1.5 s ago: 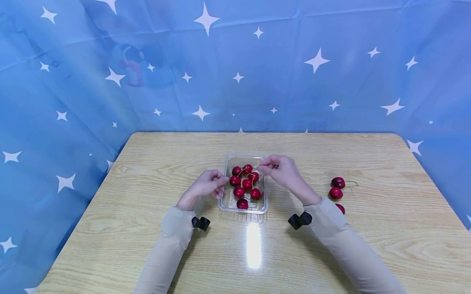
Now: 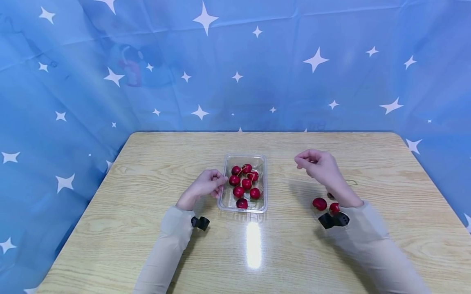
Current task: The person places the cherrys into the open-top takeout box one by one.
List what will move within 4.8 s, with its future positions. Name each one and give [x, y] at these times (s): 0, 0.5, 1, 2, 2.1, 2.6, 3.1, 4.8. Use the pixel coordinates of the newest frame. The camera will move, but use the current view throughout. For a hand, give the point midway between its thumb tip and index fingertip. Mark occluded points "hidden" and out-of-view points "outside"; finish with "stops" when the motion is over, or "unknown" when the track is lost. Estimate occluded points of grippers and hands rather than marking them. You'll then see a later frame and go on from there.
pair of red cherries with joined stems: [336, 187] [336, 187] [336, 187] [336, 187] [336, 187] [336, 187] [329, 180] [291, 175]
right hand: [302, 159] [324, 159] [347, 161] [358, 180] [357, 181] [354, 179] [351, 172] [310, 166]

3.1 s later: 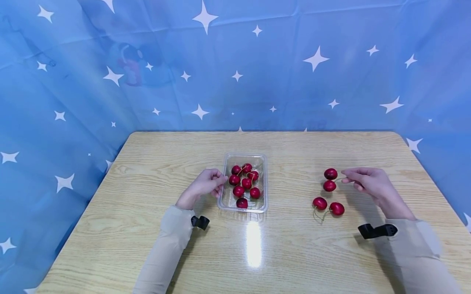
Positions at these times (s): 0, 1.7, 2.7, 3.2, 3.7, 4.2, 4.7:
pair of red cherries with joined stems: [330, 180] [291, 175] [262, 181] [254, 189] [254, 195] stops
right hand: [351, 172] [310, 166] [280, 170] [269, 177] [267, 184] [267, 184] [276, 178]

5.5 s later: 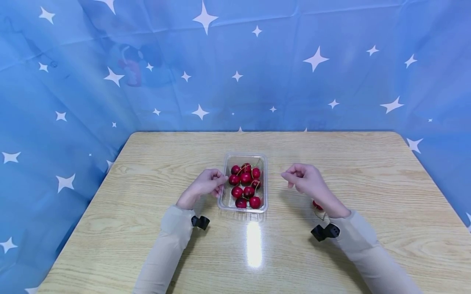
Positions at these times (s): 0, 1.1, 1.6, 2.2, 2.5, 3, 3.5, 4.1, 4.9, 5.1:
pair of red cherries with joined stems: [319, 206] [319, 206] [319, 206] [319, 206] [319, 206] [319, 206] [325, 201] [311, 196] [300, 183] [297, 180]
right hand: [289, 176] [311, 186] [320, 196] [333, 213] [333, 221] [326, 221] [327, 218] [323, 212] [315, 198] [313, 195]

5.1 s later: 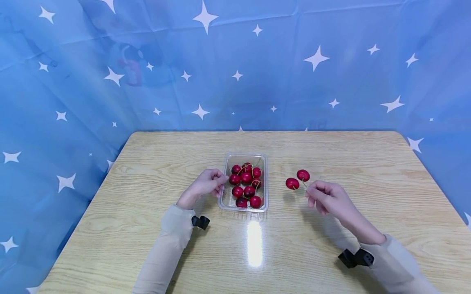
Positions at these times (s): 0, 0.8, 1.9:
pair of red cherries with joined stems: [297, 180] [273, 175] [242, 185]
right hand: [314, 194] [289, 189] [257, 193]

